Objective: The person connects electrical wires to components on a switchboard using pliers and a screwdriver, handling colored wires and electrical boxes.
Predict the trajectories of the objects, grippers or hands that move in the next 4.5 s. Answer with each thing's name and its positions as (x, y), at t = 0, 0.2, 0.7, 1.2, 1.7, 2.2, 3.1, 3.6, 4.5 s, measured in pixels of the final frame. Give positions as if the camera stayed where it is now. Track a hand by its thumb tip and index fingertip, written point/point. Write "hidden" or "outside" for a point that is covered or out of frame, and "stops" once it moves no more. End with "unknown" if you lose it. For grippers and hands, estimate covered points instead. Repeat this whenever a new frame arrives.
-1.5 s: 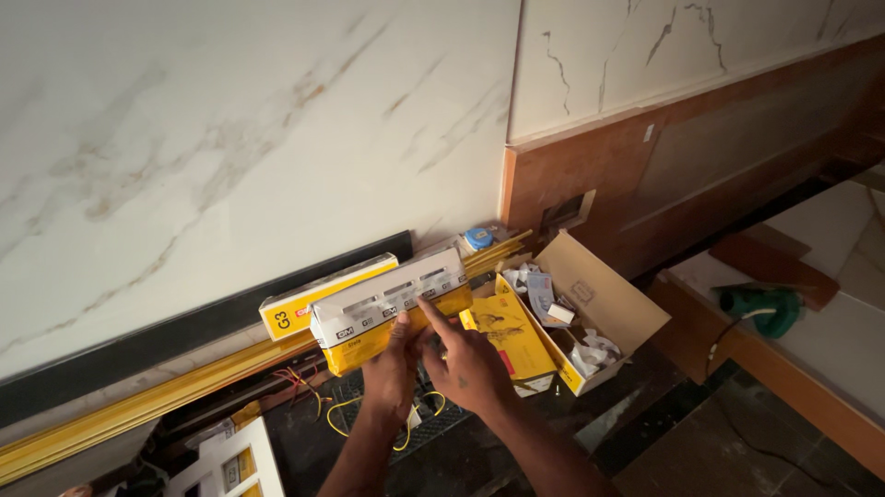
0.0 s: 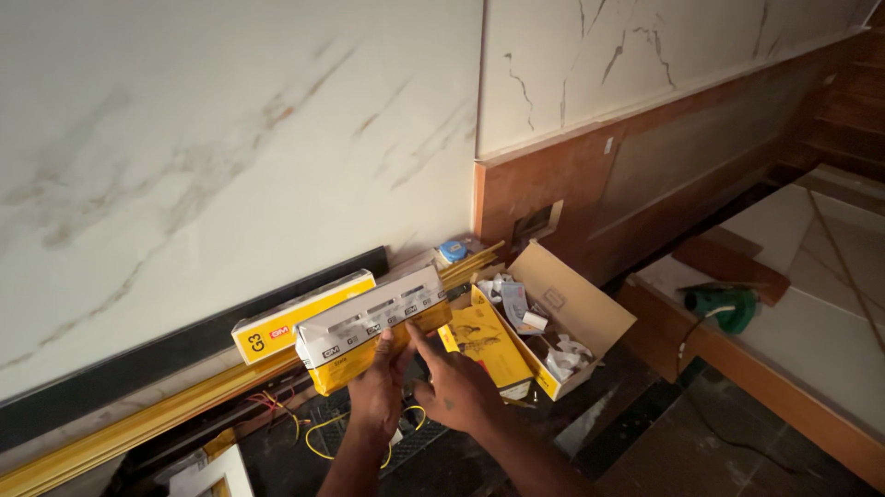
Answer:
left hand: (386, 337)/(384, 322) (387, 336)/(382, 322) (391, 335)/(396, 325) (392, 337)/(395, 319) (391, 335)/(391, 318) (390, 337)/(385, 317) (404, 333)/(409, 318) (396, 333)/(388, 313) (389, 340)/(383, 322)
right hand: (416, 388)/(414, 317) (417, 385)/(414, 317) (415, 352)/(404, 309) (406, 327)/(401, 312) (408, 331)/(399, 309) (428, 315)/(435, 278) (413, 324)/(405, 307) (418, 326)/(416, 295) (435, 323)/(438, 294)

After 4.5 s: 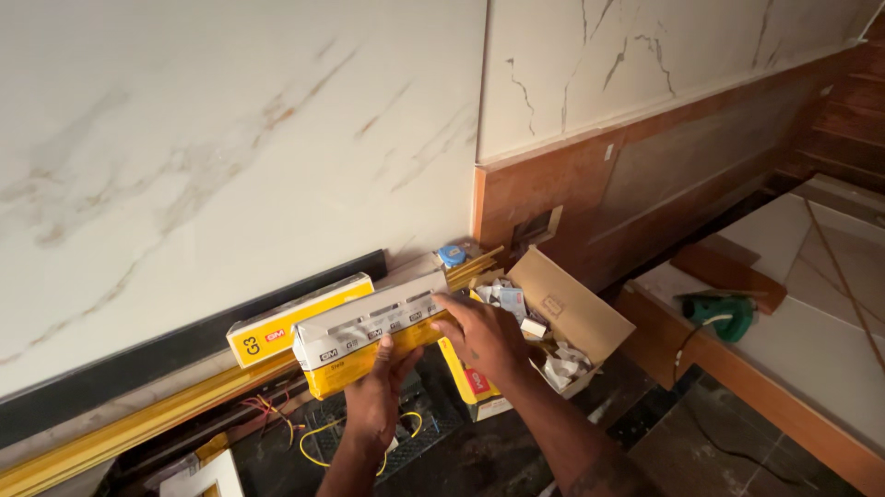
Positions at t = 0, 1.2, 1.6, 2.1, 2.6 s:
white switch plate with yellow packaging: (372, 334) (385, 323) stops
left hand: (387, 341)/(381, 323) (400, 330)/(398, 312) (407, 330)/(408, 312) stops
right hand: (433, 324)/(436, 296) (413, 321)/(457, 293) (419, 320)/(465, 292) (417, 328)/(452, 303) (419, 324)/(453, 302)

